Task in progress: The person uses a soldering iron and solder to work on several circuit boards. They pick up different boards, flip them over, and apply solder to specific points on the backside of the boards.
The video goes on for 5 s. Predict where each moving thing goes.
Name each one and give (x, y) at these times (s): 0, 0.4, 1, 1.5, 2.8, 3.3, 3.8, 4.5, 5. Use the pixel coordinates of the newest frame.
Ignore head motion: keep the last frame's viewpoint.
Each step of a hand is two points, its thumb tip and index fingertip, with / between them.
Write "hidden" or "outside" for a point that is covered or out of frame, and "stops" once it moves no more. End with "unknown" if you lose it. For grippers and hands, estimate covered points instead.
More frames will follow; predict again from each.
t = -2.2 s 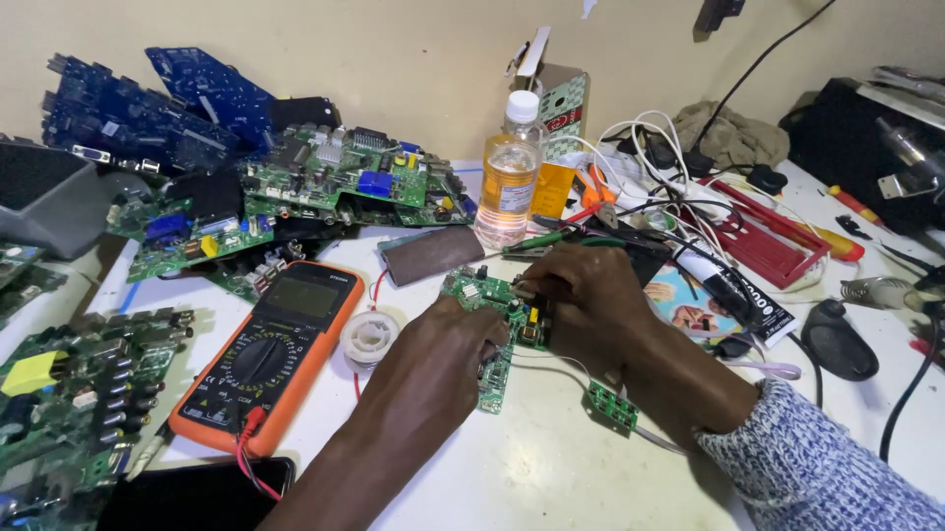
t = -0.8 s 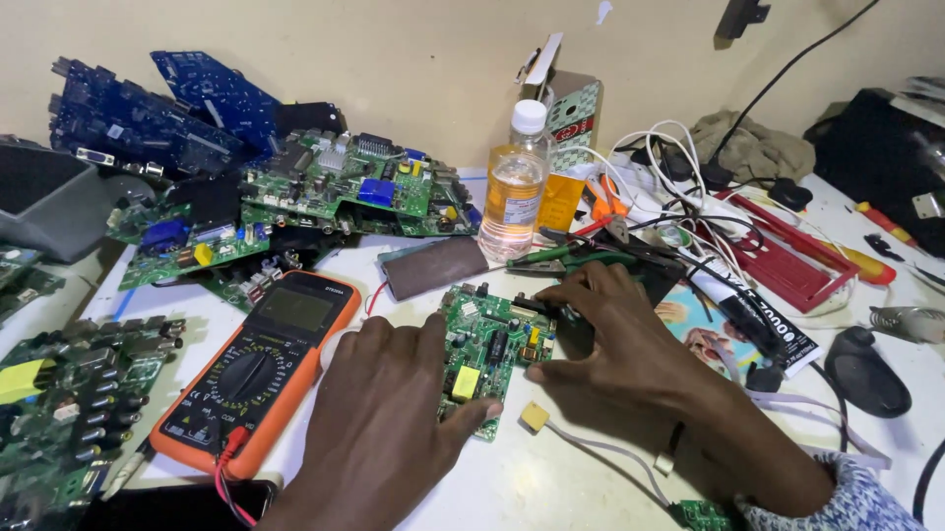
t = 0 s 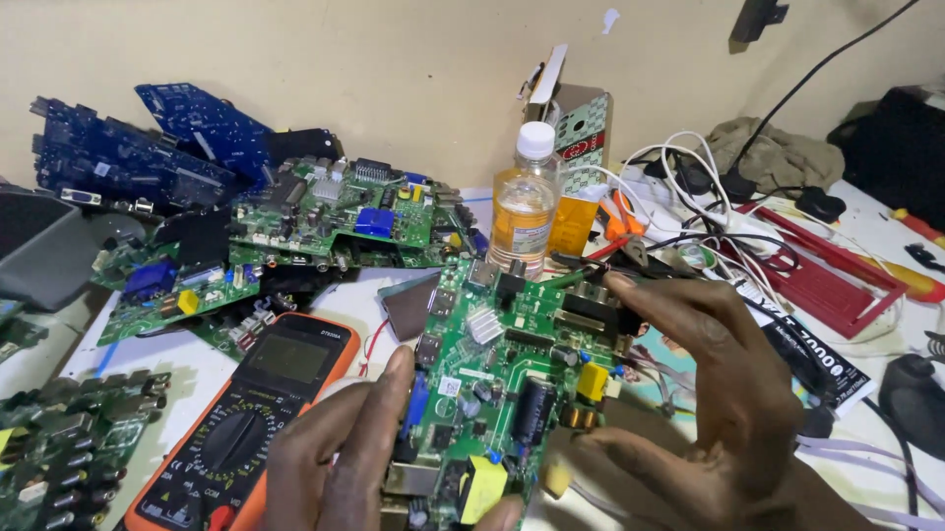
green circuit board with large black capacitor: (502, 395) (500, 396) (493, 402) (492, 402) (499, 380) (512, 372) (504, 370) (461, 371) (521, 430)
left hand: (501, 497)/(411, 362) (388, 391)/(395, 456) (380, 390)/(361, 461) (388, 378)/(349, 460) (479, 490)/(401, 339) unknown
right hand: (591, 431)/(630, 279) (600, 436)/(649, 291) (578, 449)/(629, 298) (573, 451)/(617, 303) (574, 435)/(644, 293) (585, 421)/(642, 281) (584, 410)/(640, 278) (569, 420)/(582, 306) outside

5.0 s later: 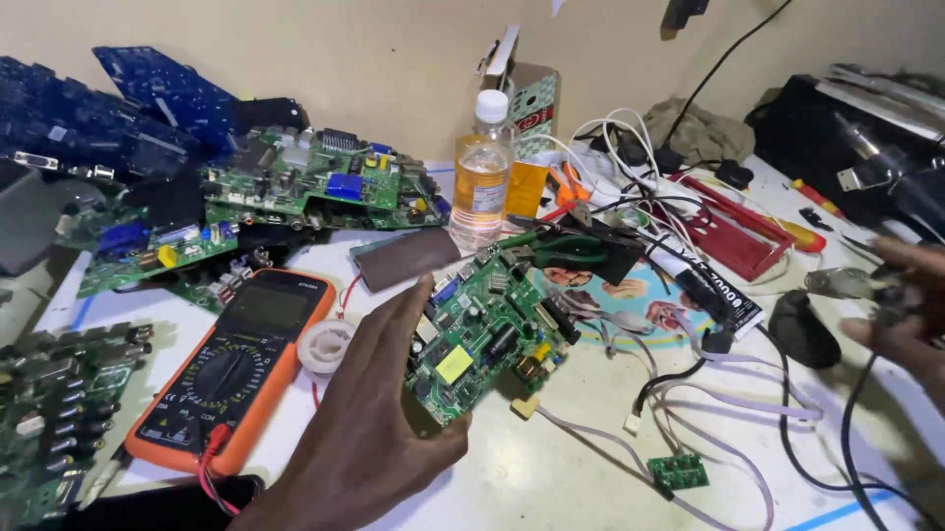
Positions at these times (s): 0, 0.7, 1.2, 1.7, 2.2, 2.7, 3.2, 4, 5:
soldering iron: (874, 288) (872, 280) (791, 327) (695, 384) (579, 452) (564, 450) (545, 453) (546, 438) (539, 434)
left hand: (471, 417)/(423, 275) (468, 412)/(427, 276) (463, 414)/(421, 280) (471, 420)/(418, 291) (475, 425)/(430, 290) (478, 428)/(425, 295) (476, 426)/(425, 294) (460, 402)/(424, 292) (459, 400)/(419, 295)
right hand: (837, 316)/(853, 259) (852, 276)/(858, 268) unknown

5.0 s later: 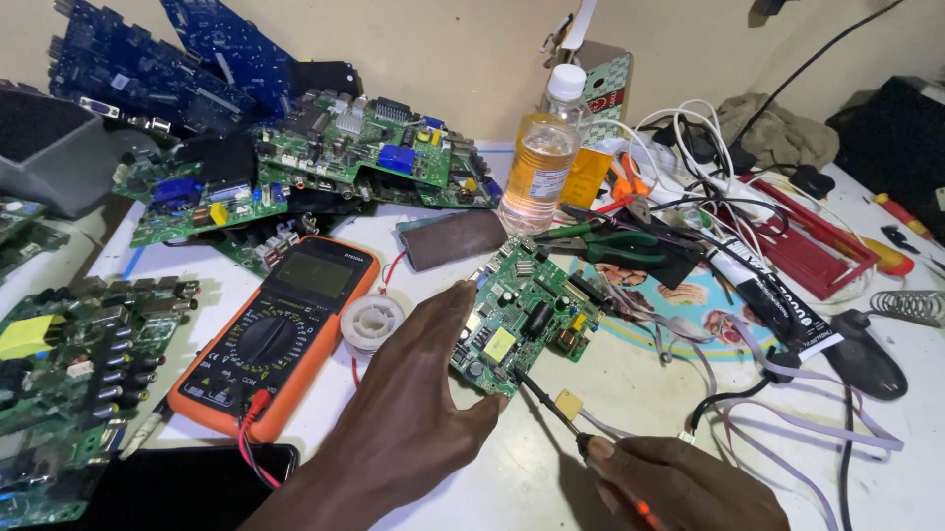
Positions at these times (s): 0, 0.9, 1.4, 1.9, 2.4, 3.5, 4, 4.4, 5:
green circuit board with large black capacitor: (526, 316) (526, 315) (526, 315) (529, 316) (530, 315) (537, 329) (538, 333) (554, 333) (580, 349)
soldering iron: (591, 447) (591, 448) (589, 450) (612, 463) (595, 454) (705, 405) (643, 264) (654, 281) (702, 282)
left hand: (501, 398)/(467, 283) (499, 399)/(469, 283) (500, 398)/(467, 283) (500, 398)/(468, 283) (499, 400)/(475, 281) (462, 400)/(493, 276) (467, 400)/(501, 278) (485, 404)/(502, 267) (506, 436)/(510, 279)
right hand: (585, 486)/(575, 445) (590, 479)/(577, 442) (591, 464)/(588, 442) (608, 474)/(595, 441) (609, 474)/(591, 443) (714, 412)/(701, 374) (611, 291)/(624, 232) (619, 309)/(636, 257) (681, 289)/(689, 250)

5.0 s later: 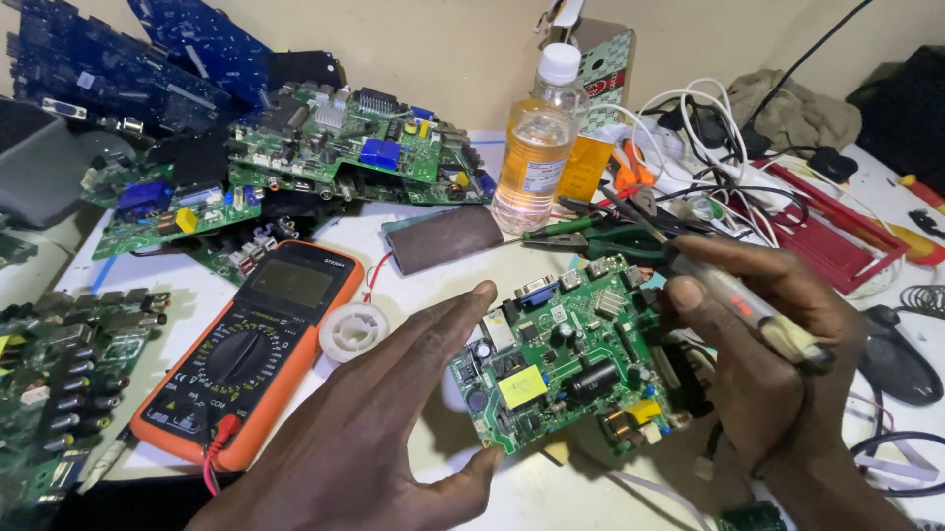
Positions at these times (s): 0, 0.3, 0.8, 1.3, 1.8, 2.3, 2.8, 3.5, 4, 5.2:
green circuit board with large black capacitor: (569, 358) (596, 358) (610, 354) (599, 356) (562, 377) (576, 331) (471, 274) (458, 277) (458, 276) (448, 274)
soldering iron: (706, 280) (750, 270) (759, 271) (720, 272) (697, 291) (752, 271) (758, 325) (665, 353) (670, 337) (675, 352)
left hand: (487, 459)/(487, 284) (515, 461)/(507, 312) (524, 450)/(523, 325) (531, 470)/(522, 331) (528, 431)/(484, 324) (502, 375)/(519, 351) (388, 277)/(512, 308) (383, 283)/(496, 306) (384, 282)/(495, 303) (379, 275)/(491, 299)
right hand: (683, 288)/(691, 244) (739, 279)/(746, 230) (744, 281)/(756, 232) (685, 291)/(714, 237) (646, 310)/(685, 255) (739, 272)/(733, 228) (797, 341)/(763, 294) (680, 381)/(663, 325) (692, 355)/(659, 316) (697, 376)/(675, 327)

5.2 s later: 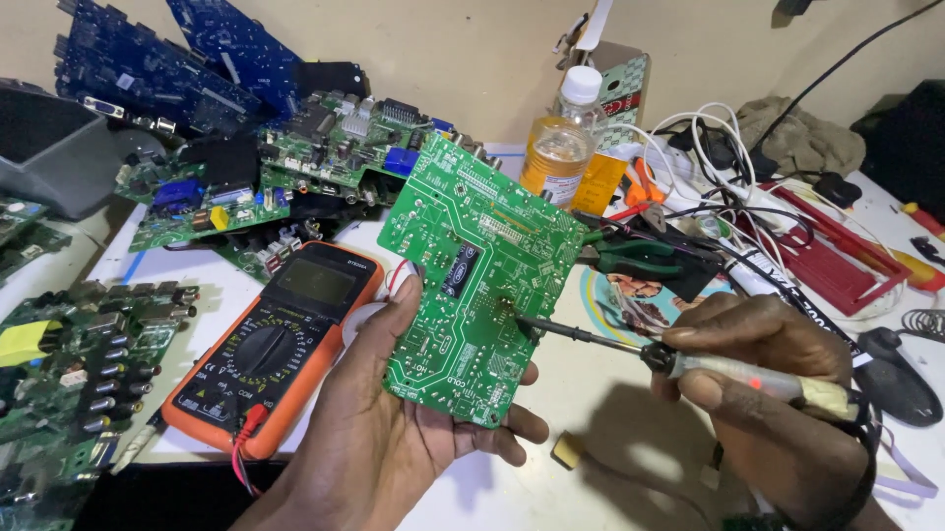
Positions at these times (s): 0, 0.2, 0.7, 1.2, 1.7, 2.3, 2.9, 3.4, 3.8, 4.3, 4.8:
green circuit board with large black capacitor: (475, 283) (484, 264) (566, 393) (573, 389) stops
soldering iron: (691, 366) (767, 304) (751, 289) (755, 294) (714, 339) (812, 305) (735, 326) (707, 343) (711, 344) (744, 290) (723, 299)
green circuit board with yellow transformer and RCA jacks: (68, 381) (68, 381) (68, 381) (68, 381) (68, 381) (68, 381) (68, 381) (54, 408) (64, 383) (455, 283) (558, 345)
white solder spool: (363, 324) (363, 324) (363, 324) (370, 352) (376, 376) (386, 381) (379, 376) stops
left hand: (412, 282)/(513, 309) (435, 298)/(491, 307) (583, 421)/(516, 346) (447, 355)/(413, 303) (360, 298)/(373, 285) (401, 308)/(407, 291) (416, 331)/(430, 300) (102, 322)/outside (93, 316)/outside (392, 217)/(386, 214) (480, 293)/(473, 267)
right hand: (712, 390)/(691, 343) (791, 312)/(777, 290) (754, 284)/(750, 268) (755, 287)/(743, 273) (685, 335)/(678, 312) (814, 278)/(817, 286) (714, 307)/(716, 291) (683, 322)/(680, 310) (693, 322)/(688, 310) (754, 299)/(690, 262) (678, 351)/(677, 272)

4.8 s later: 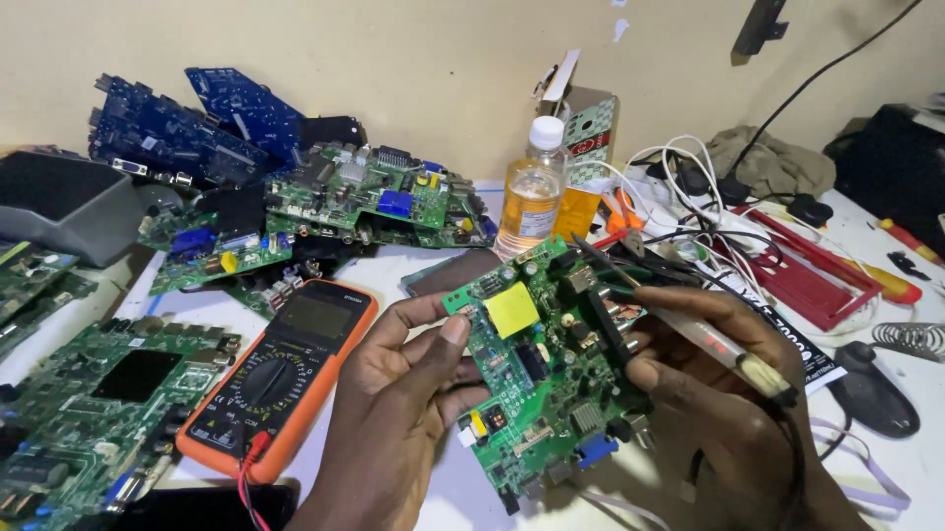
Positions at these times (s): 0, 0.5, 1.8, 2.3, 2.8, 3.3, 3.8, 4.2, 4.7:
soldering iron: (679, 320) (676, 326) (734, 343) (701, 334) (733, 367) (660, 396) (613, 413) (615, 435) (603, 441)
green circuit board with yellow transformer and RCA jacks: (543, 369) (551, 385) (568, 345) (552, 353) (558, 341) (487, 342) (480, 346) (463, 363) (459, 360)
left hand: (459, 322)/(456, 298) (456, 331)/(458, 310) (465, 334)/(472, 287) (476, 344)/(451, 296) (563, 364)/(453, 265) (460, 318)/(527, 288) (385, 287)/(470, 304) (383, 317)/(452, 313) (381, 336)/(420, 297)
right hand: (641, 369)/(639, 296) (647, 369)/(641, 300) (687, 414)/(711, 313) (663, 390)/(675, 305) (641, 406)/(701, 328) (724, 467)/(630, 364) (636, 426)/(614, 385) (622, 466)/(592, 421) (617, 455)/(560, 398)

